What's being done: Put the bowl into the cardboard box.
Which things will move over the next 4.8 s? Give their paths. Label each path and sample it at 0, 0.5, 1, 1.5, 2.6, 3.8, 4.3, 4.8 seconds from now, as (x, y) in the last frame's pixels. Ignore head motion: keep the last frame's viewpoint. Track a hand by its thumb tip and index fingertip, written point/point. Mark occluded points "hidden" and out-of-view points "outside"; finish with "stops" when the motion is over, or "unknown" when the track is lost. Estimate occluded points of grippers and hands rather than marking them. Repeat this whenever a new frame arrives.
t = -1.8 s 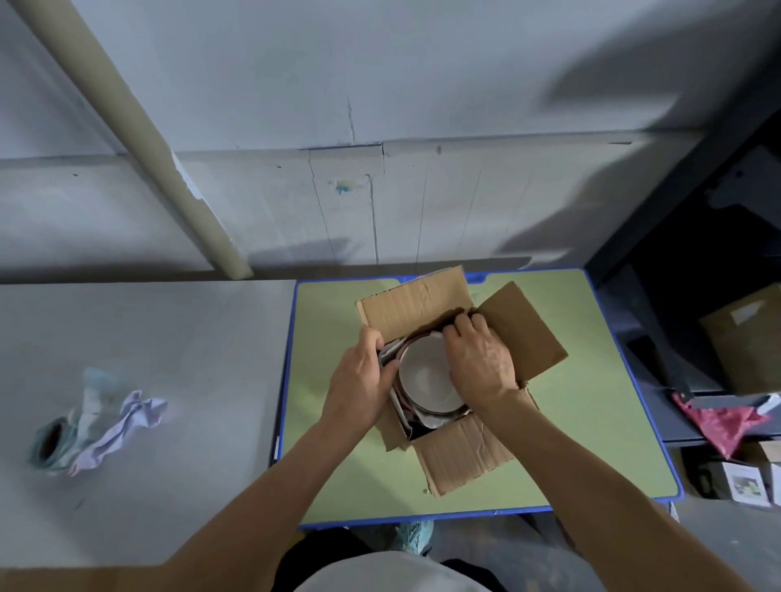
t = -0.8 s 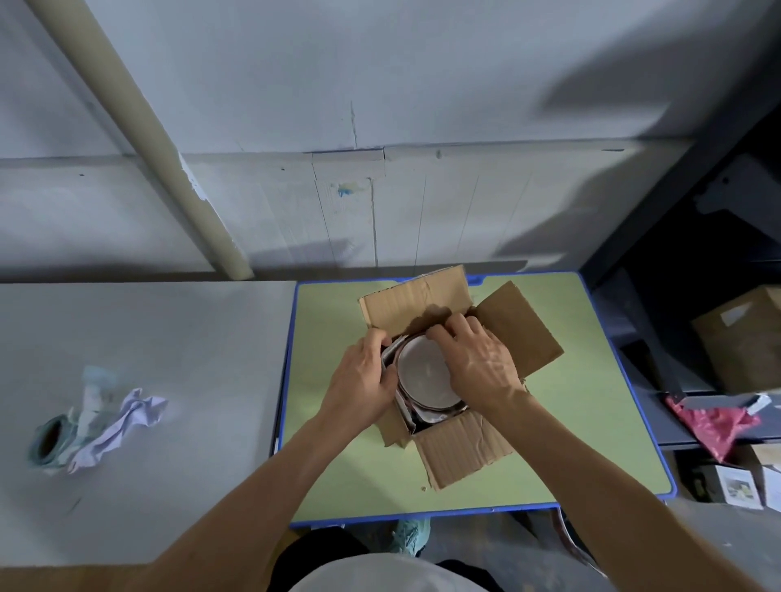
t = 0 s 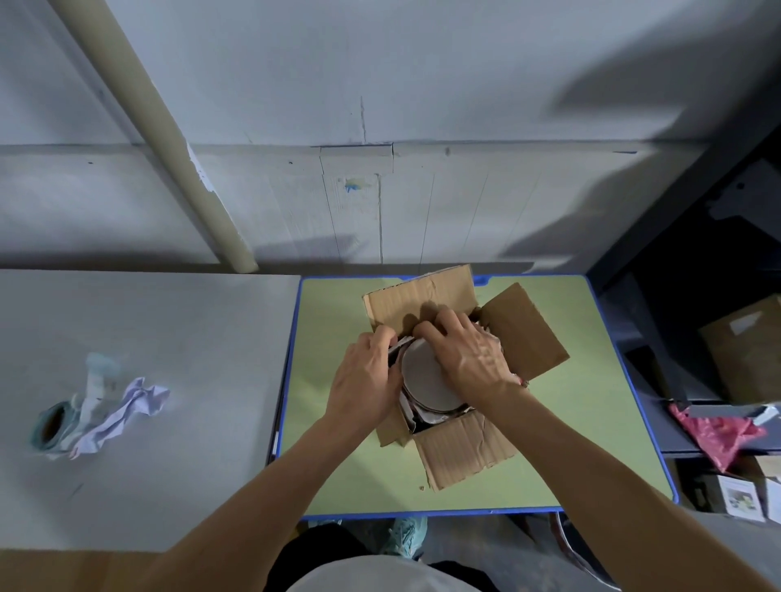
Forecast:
white bowl with brown rim: (432, 375) (437, 376) (444, 349) (496, 299) (503, 356) (500, 371) (523, 345) (517, 340)
white foam paper sheet: (430, 416) (430, 416) (430, 416) (430, 416) (454, 372) (434, 366) (431, 346) (419, 324)
left hand: (403, 354)/(394, 345) (388, 358)/(400, 348) (387, 334)/(373, 335) (393, 331)/(383, 334) (398, 366)/(400, 351) (399, 322)/(402, 316) (405, 304)/(418, 290) (371, 309)/(410, 300)
right hand: (439, 354)/(422, 332) (440, 342)/(424, 337) (435, 311)/(437, 309) (495, 257)/(488, 250) (509, 313)/(499, 307) (500, 329)/(488, 323) (522, 301)/(512, 293) (516, 295)/(509, 288)

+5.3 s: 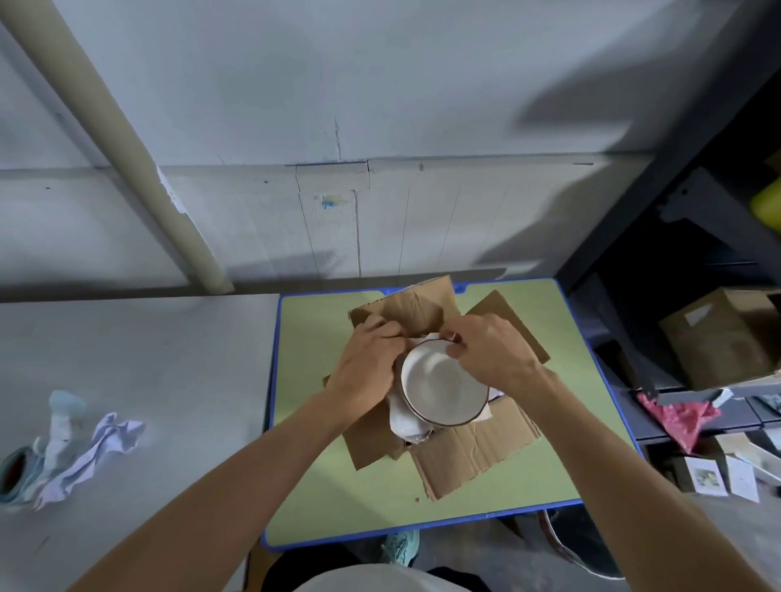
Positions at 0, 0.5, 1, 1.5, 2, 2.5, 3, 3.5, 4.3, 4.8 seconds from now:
white bowl with brown rim: (444, 382) (434, 382) (450, 359) (458, 348) (466, 340) (461, 378) (458, 382) (458, 383) (451, 364) (441, 350)
white foam paper sheet: (409, 409) (402, 405) (421, 384) (424, 379) (440, 384) (440, 409) (469, 427) (433, 409) (419, 390) (431, 392)
left hand: (391, 355)/(411, 353) (387, 349)/(396, 347) (427, 410)/(409, 395) (406, 414)/(400, 406) (400, 406)/(409, 410) (386, 416)/(386, 428) (388, 389)/(398, 397) (395, 388)/(393, 350) (386, 366)/(403, 345) (421, 351)/(415, 337)
right hand: (453, 346)/(442, 337) (450, 349)/(443, 343) (466, 328)/(459, 323) (477, 323)/(472, 316) (482, 315)/(477, 308) (478, 343)/(465, 340) (471, 342)/(459, 334) (479, 349)/(477, 342) (489, 359)/(466, 344) (483, 359)/(458, 334)

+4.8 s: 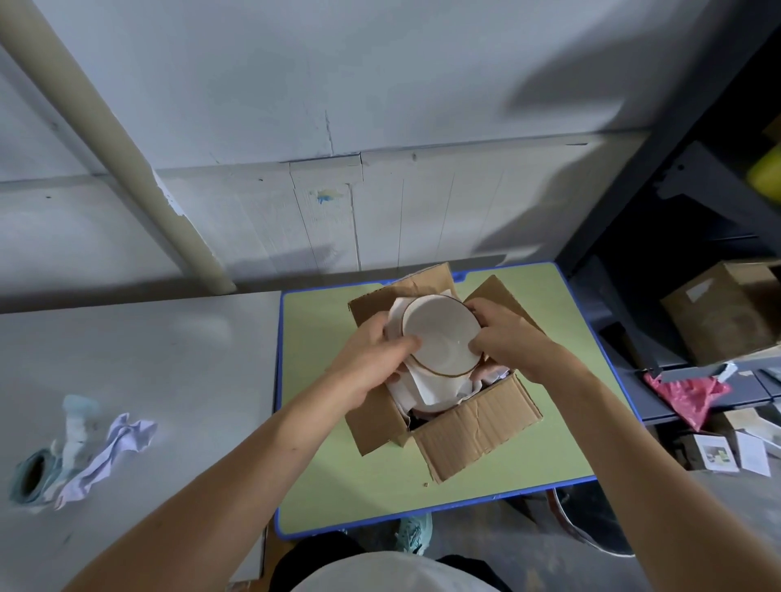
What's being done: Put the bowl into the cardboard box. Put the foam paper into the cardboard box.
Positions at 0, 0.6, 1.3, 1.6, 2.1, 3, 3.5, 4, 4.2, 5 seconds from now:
white bowl with brown rim: (441, 336) (435, 347) (433, 362) (430, 365) stops
white foam paper sheet: (432, 377) (434, 390) (432, 405) (406, 332) hidden hidden (439, 330) hidden hidden hidden
crumpled lavender paper: (109, 454) (109, 454) (109, 454) (109, 454) (109, 454) (109, 454) (109, 454) (109, 454) (109, 454) (141, 433)
left hand: (420, 337)/(414, 324) (403, 344)/(416, 335) (392, 353)/(401, 361) (383, 356)/(395, 360) (385, 345)/(392, 342) (382, 344)/(386, 348) (380, 347)/(363, 348) (300, 354)/(298, 348) (248, 379)/(250, 372) (131, 429)/(133, 421)
right hand: (482, 342)/(457, 320) (470, 350)/(451, 331) (470, 355)/(462, 333) (469, 351)/(461, 326) (465, 343)/(452, 324) (468, 348)/(455, 327) (461, 330)/(459, 332) (325, 369)/(323, 358) (285, 388)/(279, 377) (187, 431)/(182, 407)

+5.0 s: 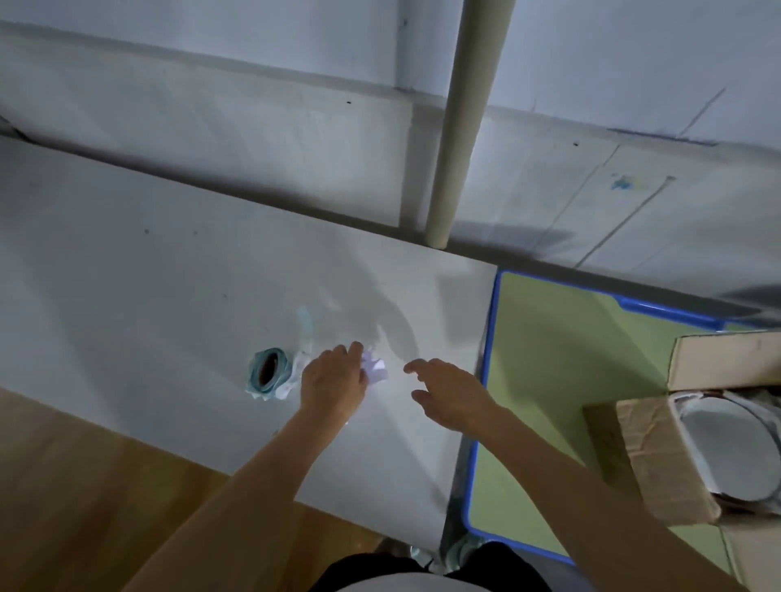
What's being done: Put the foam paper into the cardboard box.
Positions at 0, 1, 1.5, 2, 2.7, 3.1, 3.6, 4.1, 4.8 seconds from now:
open cardboard box: (726, 454) (726, 454) (738, 460) (743, 462) (726, 454) (739, 459) (739, 460) (766, 468) (748, 459)
crumpled lavender paper: (364, 369) (777, 397) outside outside outside outside outside outside (743, 414)
left hand: (359, 363)/(358, 354) outside/(754, 378) (686, 429)/(691, 420) (705, 440)/(693, 406) (698, 448)/(677, 417) (754, 451)/(681, 424) (699, 422)/(687, 418) (765, 413)/(756, 383) (683, 428)/(680, 393)
right hand: (413, 388)/(405, 359) (768, 408)/(763, 382) outside outside outside outside outside outside (757, 419)/(738, 392)

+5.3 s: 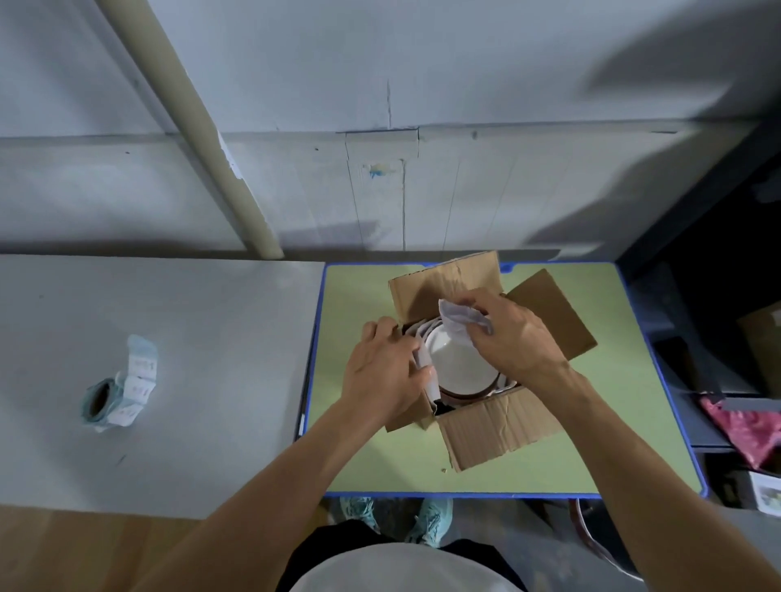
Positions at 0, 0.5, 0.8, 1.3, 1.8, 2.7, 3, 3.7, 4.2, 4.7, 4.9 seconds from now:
crumpled lavender paper: (463, 316) (457, 355) (460, 391) (441, 399) (452, 398) (439, 401) stops
white foam paper sheet: (428, 372) hidden hidden hidden hidden hidden hidden hidden (425, 351) (439, 352) (459, 338)
left hand: (431, 366)/(417, 347) (443, 382)/(418, 343) (429, 371)/(436, 354) (427, 361)/(425, 355) (427, 356)/(419, 345) (426, 360)/(413, 362) (422, 359)/(410, 363) (433, 353)/(429, 335) (421, 365)/(412, 335) (416, 365)/(414, 321) (423, 361)/(425, 316)
right hand: (472, 323)/(459, 302) (477, 345)/(455, 332) (468, 376)/(449, 388) (441, 382)/(436, 373) (456, 393)/(451, 387) (438, 383)/(441, 387) (449, 410)/(444, 408) (454, 419)/(436, 398) (424, 356)/(423, 354) (462, 325)/(461, 332) (496, 299)/(493, 310)

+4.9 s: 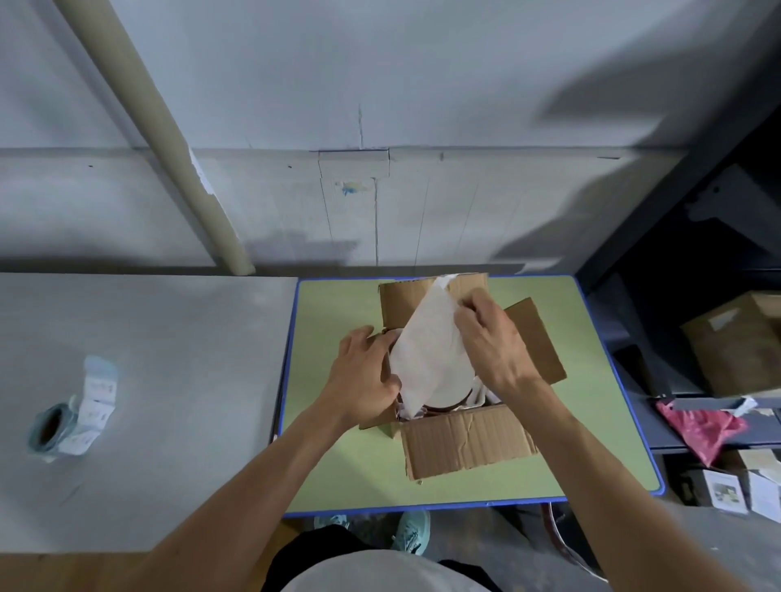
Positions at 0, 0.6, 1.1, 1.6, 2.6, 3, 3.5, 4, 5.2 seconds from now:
white foam paper sheet: (431, 348) (460, 353) (456, 311) (446, 367) (440, 369) (443, 373) (442, 375) (444, 374) (445, 366)
left hand: (397, 372)/(398, 327) (462, 392)/(438, 330) (423, 310)/(433, 304) (404, 339)/(420, 296) (438, 404)/(421, 330) (406, 390)/(417, 328) (402, 399)/(418, 325) (401, 383)/(419, 323) (461, 413)/(449, 360)
right hand: (465, 309)/(462, 320) (487, 346)/(491, 338) (501, 285)/(511, 264) (497, 345)/(493, 302) (448, 393)/(457, 322) (470, 395)/(449, 326) (472, 385)/(448, 321) (480, 382)/(458, 324) (486, 393)/(493, 361)

